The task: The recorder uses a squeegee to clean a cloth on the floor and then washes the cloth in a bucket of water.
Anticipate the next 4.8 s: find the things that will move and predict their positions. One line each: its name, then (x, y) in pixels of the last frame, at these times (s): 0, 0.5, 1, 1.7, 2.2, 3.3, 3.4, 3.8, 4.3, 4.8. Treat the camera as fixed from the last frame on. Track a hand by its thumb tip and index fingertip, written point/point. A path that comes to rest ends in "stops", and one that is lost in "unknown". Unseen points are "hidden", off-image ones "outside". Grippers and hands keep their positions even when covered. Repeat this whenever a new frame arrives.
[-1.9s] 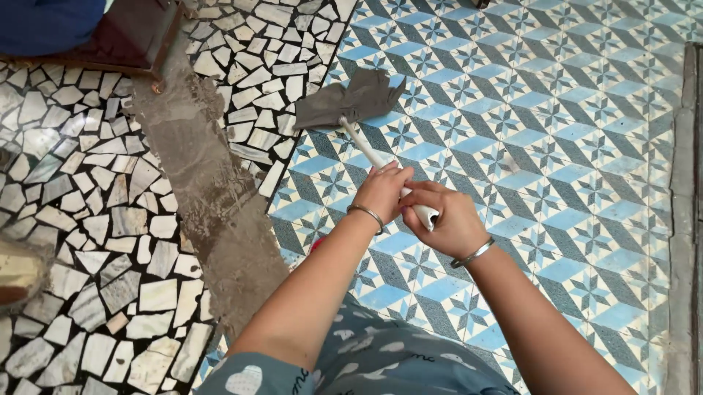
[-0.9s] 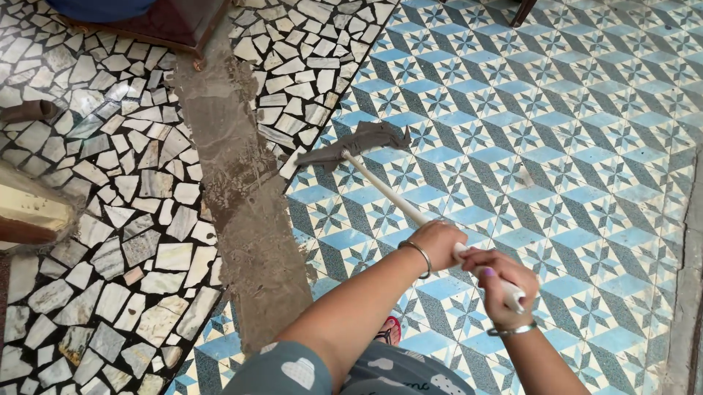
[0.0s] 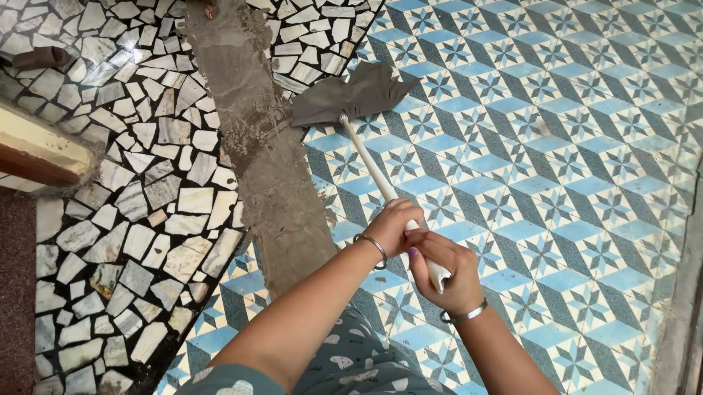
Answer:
white long-handled squeegee: (383, 187) outside (476, 254) (441, 124) (464, 283) (181, 176) (140, 187) (41, 265) (19, 308) outside
grey cloth: (351, 95) (470, 370) (459, 186) (442, 51) (439, 181) (374, 390) (340, 379) (230, 234) (271, 255) (253, 239)
left hand: (419, 233)/(416, 225) outside (504, 312)/(498, 307) (441, 188)/(446, 176) (451, 270)/(456, 256) unknown
right hand: (413, 253)/(408, 252) outside (524, 342)/(523, 367) (430, 176)/(432, 180) (503, 385)/outside (308, 299)/(320, 273) (283, 295)/(294, 269) (102, 314)/(102, 276) (347, 236)/(345, 210) (329, 160)/(336, 164)

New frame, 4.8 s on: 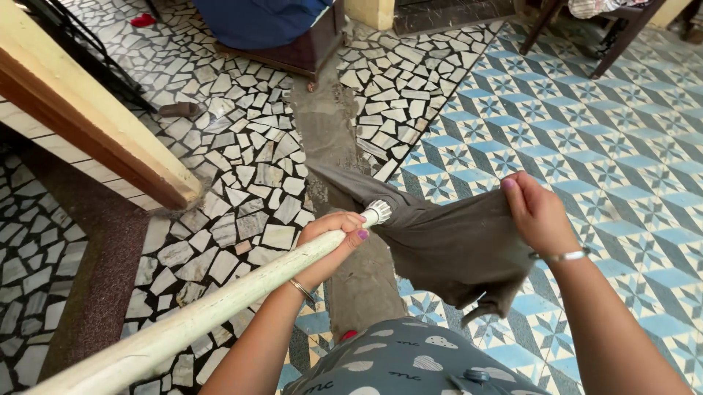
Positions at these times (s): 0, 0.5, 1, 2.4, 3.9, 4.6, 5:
white long-handled squeegee: (275, 274) (331, 221) (369, 244) (232, 271) (97, 174) (97, 22) outside
grey cloth: (450, 241) (404, 172) (496, 174) (402, 209) (434, 178) (309, 59) (240, 1)
left hand: (367, 235)/(355, 238) (350, 171)/(348, 181) (386, 195)/(386, 208) (140, 290)/(176, 298) (159, 180)/(161, 194) (167, 94)/(167, 104) (130, 23)/(125, 27)
right hand: (505, 191)/(503, 196) (486, 316)/(483, 305) (469, 198)/(441, 211) (516, 200)/(504, 188) (455, 159)/(441, 151) (305, 33)/(299, 39) outside

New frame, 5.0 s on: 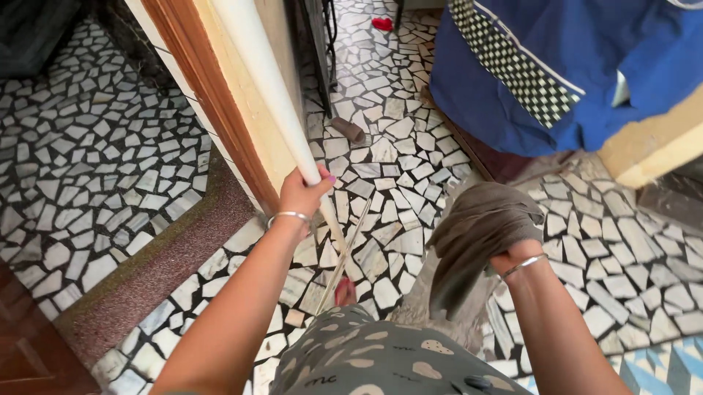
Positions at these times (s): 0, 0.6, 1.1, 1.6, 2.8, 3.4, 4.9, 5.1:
white long-handled squeegee: (305, 165) outside outside (343, 25) hidden hidden hidden hidden
grey cloth: (483, 233) (428, 81) (420, 81) (413, 71) outside outside hidden hidden
left hand: (333, 178)/(325, 177) (336, 37)/(332, 40) (301, 14)/(294, 19) (384, 120)/(373, 121) outside unknown
right hand: (495, 195)/(480, 189) (424, 61)/(415, 66) (425, 66)/(418, 71) (399, 59)/(396, 66) outside outside unknown

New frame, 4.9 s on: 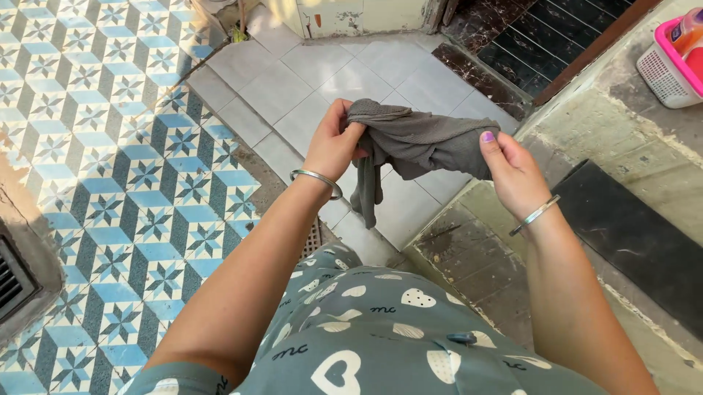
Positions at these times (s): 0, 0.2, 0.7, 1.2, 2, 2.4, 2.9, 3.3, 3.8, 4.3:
grey cloth: (417, 143) (448, 60) outside outside outside outside outside outside outside outside
left hand: (363, 124)/(364, 123) (403, 41)/(400, 42) outside outside outside outside outside outside outside outside
right hand: (487, 137)/(468, 146) (513, 57)/(498, 73) outside outside outside outside outside outside outside outside

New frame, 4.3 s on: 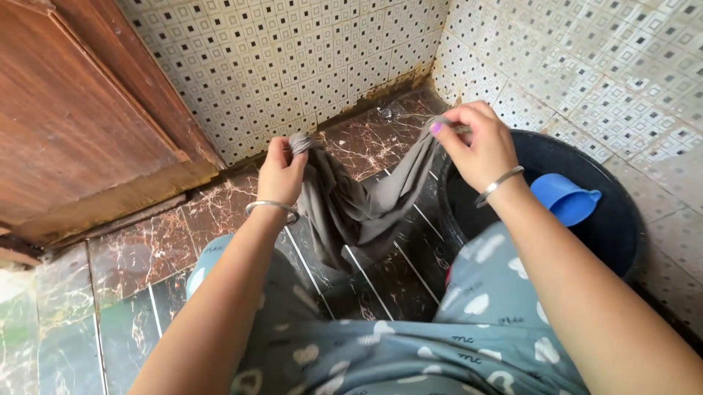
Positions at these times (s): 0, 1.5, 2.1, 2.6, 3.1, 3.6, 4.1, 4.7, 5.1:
grey cloth: (360, 206) (348, 177) (344, 163) (376, 93) (380, 205) (353, 183) (374, 157) (379, 128) (367, 202)
left hand: (303, 152)/(294, 145) (305, 113)/(315, 121) (262, 112)/(263, 102) unknown
right hand: (436, 127)/(440, 122) (393, 171)/(396, 176) (442, 118)/(438, 104) (469, 57)/(458, 28) (378, 146)/(378, 135) (392, 194)/(397, 190) (428, 95)/(430, 108) (452, 101)/(447, 104) (474, 219)/(460, 205)

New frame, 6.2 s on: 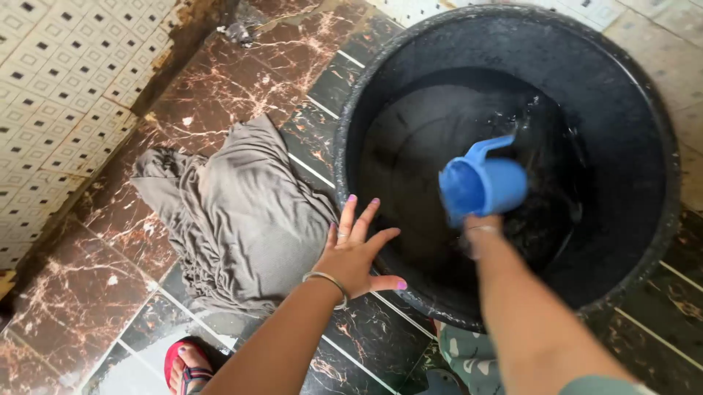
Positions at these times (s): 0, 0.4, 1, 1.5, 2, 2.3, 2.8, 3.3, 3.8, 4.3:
blue plastic mug: (483, 184) (436, 142) (89, 148) (362, 68) (431, 177) (382, 131) (178, 137) (353, 79) (433, 182) (330, 127)
left hand: (404, 291)/(397, 233) (408, 269)/(398, 230) (204, 174)/(204, 175) (305, 180)/(297, 162) (374, 230)/(363, 184) (362, 213)/(354, 180) (266, 146)/(266, 149) (298, 180)/(292, 165) (384, 234)/(365, 190) (326, 169)/(326, 158)
right hand: (469, 215)/(483, 206) (425, 170)/(411, 166) (219, 165)/(225, 111) (375, 106)/(420, 67) (431, 193)/(434, 186) (387, 157)/(378, 156) (273, 121)/(281, 94) (381, 109)/(409, 68) (428, 201)/(432, 194) (356, 132)/(356, 122)

